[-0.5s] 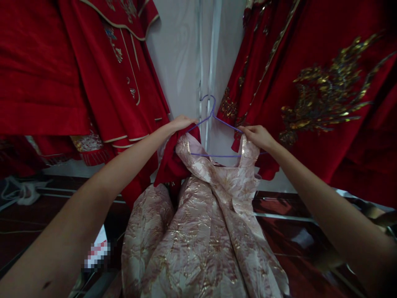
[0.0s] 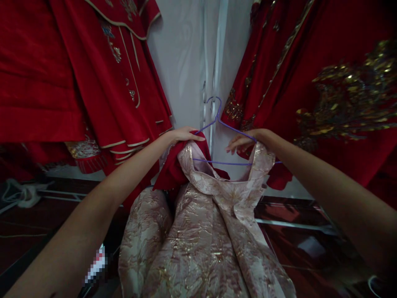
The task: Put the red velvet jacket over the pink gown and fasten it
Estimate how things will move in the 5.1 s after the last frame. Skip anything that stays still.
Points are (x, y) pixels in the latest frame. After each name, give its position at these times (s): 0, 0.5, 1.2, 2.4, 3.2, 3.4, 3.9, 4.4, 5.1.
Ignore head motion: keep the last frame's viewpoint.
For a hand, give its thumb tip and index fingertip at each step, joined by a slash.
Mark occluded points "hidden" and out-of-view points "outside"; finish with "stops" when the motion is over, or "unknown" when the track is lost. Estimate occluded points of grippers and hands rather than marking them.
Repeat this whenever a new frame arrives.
red velvet jacket: (177, 164) (197, 155) (223, 156) (220, 155) (224, 168) (222, 167) (218, 166) (220, 162) (215, 167)
pink brocade gown: (210, 232) (201, 242) (209, 253) (209, 270) stops
purple wire hanger: (218, 132) (213, 136) (217, 133) (216, 123) stops
left hand: (205, 140)/(204, 140) (200, 138)/(201, 138) (193, 137)/(200, 134) (204, 164)/(206, 159) (209, 167)/(210, 161) (208, 166)/(208, 161) (210, 167)/(208, 163) (210, 167)/(211, 165) (210, 169)/(211, 167)
right hand: (226, 146)/(227, 147) (213, 155)/(211, 159) (266, 136)/(265, 131) (224, 160)/(226, 157) (216, 170)/(218, 165) (214, 171)/(216, 162) (219, 168)/(219, 162) (216, 164)/(217, 162) (214, 166)/(215, 162)

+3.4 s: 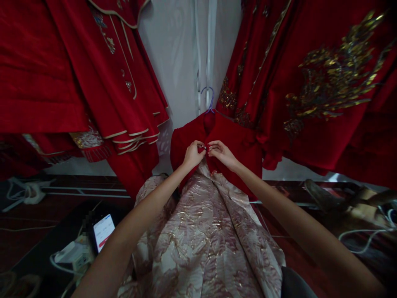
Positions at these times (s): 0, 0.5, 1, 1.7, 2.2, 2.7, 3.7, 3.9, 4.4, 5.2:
left hand: (204, 150)/(204, 145) (206, 151)/(204, 147) (206, 150)/(206, 149) (205, 152)/(206, 151) (206, 153)/(207, 152) (207, 152)/(206, 153) (209, 152)/(210, 152) (208, 151)/(209, 151) (206, 150)/(210, 150) (195, 168)/(196, 159)
right hand: (209, 153)/(210, 145) (213, 149)/(213, 146) (210, 147)/(212, 146) (209, 148)/(210, 146) (209, 149)/(211, 147) (209, 146)/(208, 146) (211, 148)/(212, 144) (211, 147)/(211, 144) (213, 147)/(209, 143) (234, 166)/(231, 159)

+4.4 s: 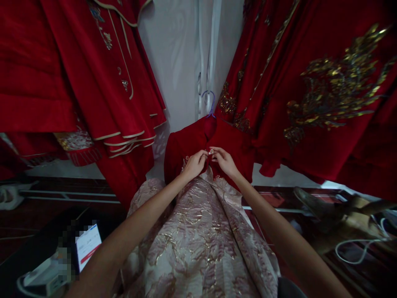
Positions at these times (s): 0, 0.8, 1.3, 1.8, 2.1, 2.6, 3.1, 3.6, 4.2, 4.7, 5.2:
red velvet jacket: (210, 147) (211, 149) (212, 150) (216, 155) (211, 155) stops
left hand: (206, 156)/(211, 156) (194, 175)/(194, 164) (200, 160)/(201, 155) (222, 184)/(222, 181) (197, 170)/(192, 163) (193, 165)/(190, 162) (193, 164)/(190, 159) (193, 162)/(192, 159) (193, 163)/(192, 160) (205, 179)/(202, 173) (214, 175)/(206, 174)
right hand: (214, 153)/(209, 148) (235, 174)/(232, 165) (228, 173)/(231, 169) (205, 170)/(208, 160) (209, 166)/(209, 162) (195, 165)/(198, 159) (197, 160)/(198, 155) (196, 159)/(195, 154) (196, 159)/(196, 155) (218, 171)/(214, 168) (233, 179)/(234, 178)

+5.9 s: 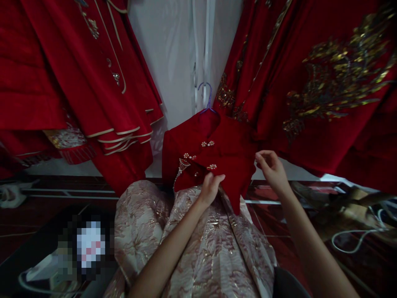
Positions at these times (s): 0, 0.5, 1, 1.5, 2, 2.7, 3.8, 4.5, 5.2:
left hand: (223, 175)/(222, 179) (203, 175)/(205, 176) (197, 177)/(193, 170) (193, 183)/(192, 181) (195, 181)/(194, 181) (194, 184)/(195, 182) (190, 167)/(188, 167) (192, 158)/(194, 158) (210, 146)/(209, 144)
right hand: (258, 156)/(259, 155) (208, 185)/(210, 177) (216, 177)/(217, 176) (194, 178)/(195, 178) (199, 180)/(198, 179) (199, 182)/(200, 178) (202, 186)/(202, 183) (204, 186)/(204, 184) (207, 187)/(208, 187)

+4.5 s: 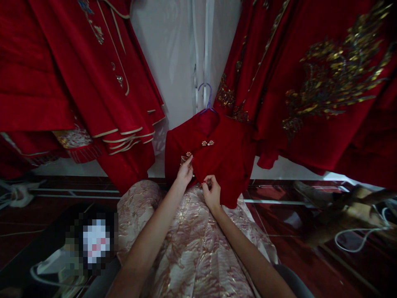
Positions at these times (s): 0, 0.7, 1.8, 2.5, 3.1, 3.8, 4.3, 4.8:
red velvet jacket: (210, 156) (213, 158) (205, 134) (203, 127) (205, 120) (212, 144) (173, 145) (173, 145)
pink brocade gown: (200, 232) (200, 232) (200, 232) (200, 232) (200, 232) (200, 232) (204, 184) (201, 190)
left hand: (193, 156)/(195, 157) (210, 145)/(210, 142) (198, 152)/(199, 154) (179, 143)/(173, 130) (163, 132)/(171, 127) (173, 168)/(173, 171) (177, 145)/(180, 140) (183, 129)/(184, 134)
right hand: (205, 183)/(205, 182) (208, 185)/(209, 185) (191, 143)/(196, 135) (209, 156)/(227, 143) (252, 132)/(252, 119) (254, 142)/(258, 146) (239, 127)/(239, 119) (247, 123)/(246, 124)

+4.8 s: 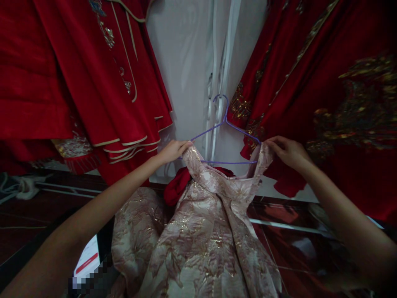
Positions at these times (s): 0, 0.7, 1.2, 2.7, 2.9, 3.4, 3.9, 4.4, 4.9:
pink brocade gown: (210, 230) (213, 236) (212, 238) (213, 233) (212, 233) (212, 233) (213, 233) (214, 229) (216, 234)
left hand: (192, 145)/(192, 148) (198, 170)/(197, 169) (220, 178)/(218, 175) (173, 151)/(174, 153) (172, 153)/(174, 155) (174, 150)/(175, 154) (190, 141)/(191, 140) (183, 173)/(185, 163) (181, 182)/(183, 178)
right hand: (268, 143)/(265, 143) (277, 171)/(272, 172) (299, 161)/(299, 157) (261, 142)/(261, 144) (260, 142)/(261, 144) (261, 141)/(262, 144) (259, 143)/(259, 146) stops

